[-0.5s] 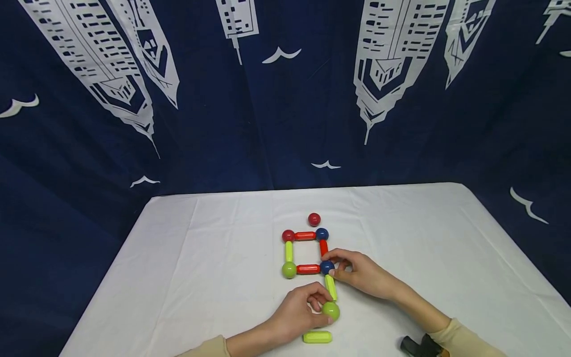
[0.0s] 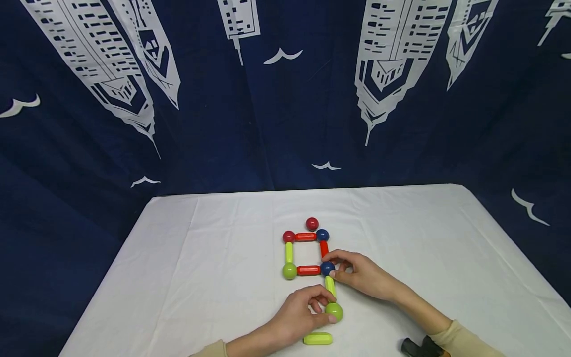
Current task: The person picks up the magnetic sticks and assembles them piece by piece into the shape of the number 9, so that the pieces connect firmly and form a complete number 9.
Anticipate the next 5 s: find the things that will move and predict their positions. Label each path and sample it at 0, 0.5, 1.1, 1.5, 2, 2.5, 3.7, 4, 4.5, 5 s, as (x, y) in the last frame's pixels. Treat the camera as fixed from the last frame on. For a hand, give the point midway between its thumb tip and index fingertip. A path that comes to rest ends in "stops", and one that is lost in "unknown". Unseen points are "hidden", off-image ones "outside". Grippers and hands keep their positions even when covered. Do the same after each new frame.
lime green magnetic stick: (318, 339) (318, 339) (318, 339) (318, 339) (318, 339) (317, 337) (312, 313) stops
left hand: (341, 309) (315, 240) (312, 214) (311, 217) (312, 293) (322, 339) (316, 313) (317, 313) (316, 311) (301, 233)
right hand: (332, 269) (331, 269) (331, 269) (332, 269) (331, 269) (332, 269) (332, 269) (340, 274) (336, 314) (337, 313)

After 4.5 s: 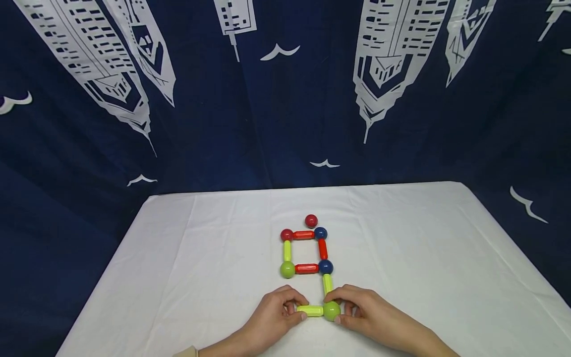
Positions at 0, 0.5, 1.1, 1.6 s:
left hand: (314, 310) (299, 231) (310, 215) (319, 218)

